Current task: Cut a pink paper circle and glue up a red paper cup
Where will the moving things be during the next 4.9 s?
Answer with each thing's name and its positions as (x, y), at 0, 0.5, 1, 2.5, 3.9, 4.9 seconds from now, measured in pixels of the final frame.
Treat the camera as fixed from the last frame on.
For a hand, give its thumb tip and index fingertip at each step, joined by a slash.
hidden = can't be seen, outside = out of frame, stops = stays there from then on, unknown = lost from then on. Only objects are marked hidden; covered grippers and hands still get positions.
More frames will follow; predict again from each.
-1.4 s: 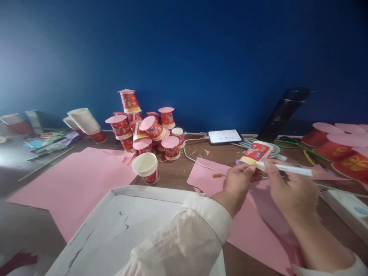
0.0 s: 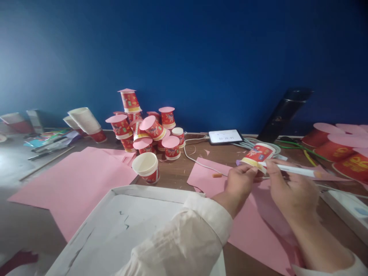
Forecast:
red paper cup with yellow rim: (258, 156) (255, 156) (256, 156) (255, 155) (269, 157) (253, 152)
white marker pen with orange end: (291, 169) (301, 170) (295, 169) (292, 168) (292, 170) (286, 170)
left hand: (259, 167)/(262, 172) (250, 165)/(255, 165) (255, 162)/(257, 166) (250, 165)/(255, 166) (260, 168)/(268, 169) (260, 161)/(260, 167)
right hand: (269, 162)/(267, 161) (275, 162)/(273, 159) (271, 163)/(271, 160) (270, 163)/(269, 161) (272, 154)/(267, 160) (268, 163)/(262, 162)

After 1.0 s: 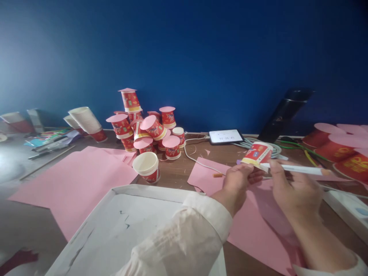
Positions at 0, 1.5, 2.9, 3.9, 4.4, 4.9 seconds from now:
red paper cup with yellow rim: (257, 156) (256, 155) (270, 157) (254, 152) stops
white marker pen with orange end: (296, 169) (293, 168) (293, 170) (287, 170) stops
left hand: (256, 162)/(257, 166) (250, 165)/(255, 165) (261, 168)/(268, 169) (261, 161)/(261, 166) (261, 163)/(261, 167) (264, 163)/(263, 168)
right hand: (272, 163)/(272, 160) (271, 163)/(270, 161) (273, 153)/(268, 160) (269, 163)/(263, 162) stops

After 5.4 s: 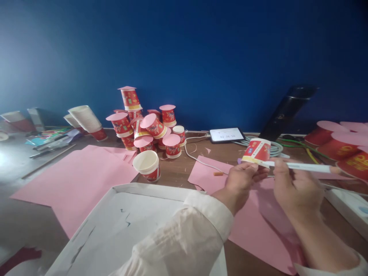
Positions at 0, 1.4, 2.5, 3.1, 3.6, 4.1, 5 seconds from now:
white marker pen with orange end: (302, 166) (297, 166) (301, 166) (300, 166) (307, 166) (311, 169) (303, 166)
left hand: (261, 160)/(262, 166) (262, 159)/(261, 166) (261, 157)/(259, 166) (259, 158)/(260, 165) (258, 159)/(260, 166) (253, 160)/(258, 163) (257, 158)/(260, 164)
right hand: (277, 161)/(272, 160) (275, 161)/(270, 160) (276, 160)/(272, 161) (276, 161)/(273, 160) (278, 161)/(276, 162) (284, 161)/(277, 157) (276, 161)/(273, 159)

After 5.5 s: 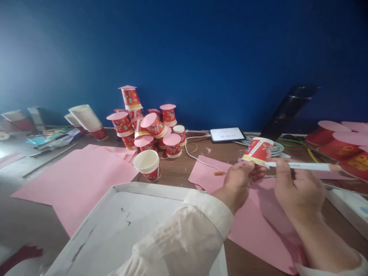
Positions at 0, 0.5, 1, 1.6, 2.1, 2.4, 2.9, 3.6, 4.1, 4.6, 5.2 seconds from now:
red paper cup with yellow rim: (259, 151) (256, 151) (257, 151) (257, 150) (257, 151) (256, 151) (256, 151) (256, 151) (257, 151) (249, 144) (272, 149)
white marker pen with orange end: (304, 166) (313, 168) (300, 167) (302, 167) (303, 167) (314, 170) (306, 167) (306, 167) (304, 166) (307, 170) (295, 168)
left hand: (256, 159)/(259, 163) (251, 160)/(256, 161) (253, 160)/(257, 162) (253, 160)/(257, 162) (253, 159)/(256, 163) (251, 161)/(257, 162) (250, 160)/(255, 162) (249, 161)/(256, 163) (251, 160)/(256, 163) (254, 156)/(254, 161) (271, 164)/(273, 171)
right hand: (279, 161)/(274, 159) (288, 161)/(279, 157) (277, 161)/(273, 158) (277, 161)/(274, 159) (278, 161)/(274, 158) (287, 161)/(279, 156) (282, 161)/(274, 158) (281, 161)/(274, 158) (282, 161)/(275, 159) (291, 158)/(284, 152) (274, 153)/(277, 150)

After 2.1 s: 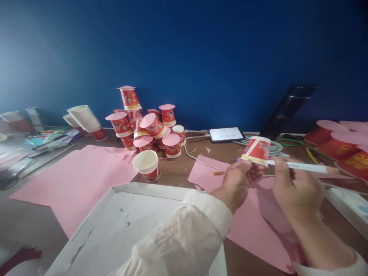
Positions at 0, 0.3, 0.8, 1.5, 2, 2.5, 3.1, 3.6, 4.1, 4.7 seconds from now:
red paper cup with yellow rim: (256, 150) (255, 151) (255, 151) (256, 151) (256, 151) (249, 144) (271, 149) (284, 152) (261, 158) (264, 160)
white marker pen with orange end: (302, 166) (313, 170) (305, 167) (305, 167) (303, 166) (306, 169) (295, 167) (309, 171) (292, 166) (298, 169)
left hand: (252, 159)/(256, 162) (250, 160)/(256, 162) (249, 160)/(255, 162) (249, 161)/(255, 162) (250, 160)/(255, 163) (253, 156)/(254, 160) (270, 164)/(272, 171) (270, 160)/(271, 157) (249, 158)/(255, 156) (267, 163)/(268, 162)
right hand: (277, 161)/(274, 158) (286, 160)/(278, 156) (281, 161)/(274, 157) (280, 161)/(273, 158) (281, 160)/(275, 158) (290, 157)/(283, 151) (273, 153)/(276, 150) (286, 152)/(279, 148) (272, 160)/(278, 148) (280, 158)/(283, 150)

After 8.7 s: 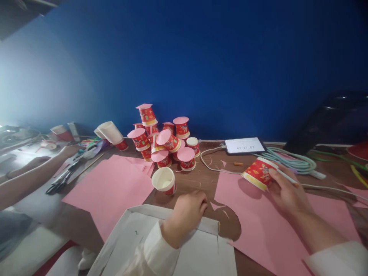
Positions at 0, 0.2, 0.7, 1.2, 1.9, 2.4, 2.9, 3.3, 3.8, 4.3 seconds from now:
red paper cup with yellow rim: (260, 173) (256, 176) (238, 184) (232, 189) (213, 181) (212, 178) (221, 188) (227, 186) (230, 186) (233, 189)
white marker pen with orange end: (282, 172) (276, 173) (264, 191) (254, 192) (260, 196) (254, 197) (253, 191) stops
pink paper sheet with curved cutout: (276, 228) (276, 228) (276, 228) (276, 228) (276, 228) (276, 228) (275, 235) (277, 240) (274, 242) (273, 241)
left hand: (204, 202)/(207, 206) (216, 201)/(218, 207) (218, 196)/(221, 199) (217, 186)/(219, 177) (219, 184)/(207, 167) (216, 181)/(203, 165) (229, 195)/(221, 173) (236, 193)/(226, 171) (240, 196)/(231, 174) (245, 198)/(236, 179)
right hand: (261, 173)/(268, 168) (263, 171)/(264, 167) (242, 185)/(255, 169) (233, 192)/(243, 174) (244, 190)/(244, 183) (258, 201)/(242, 185) (259, 203)/(241, 182) (253, 200)/(241, 181) stops

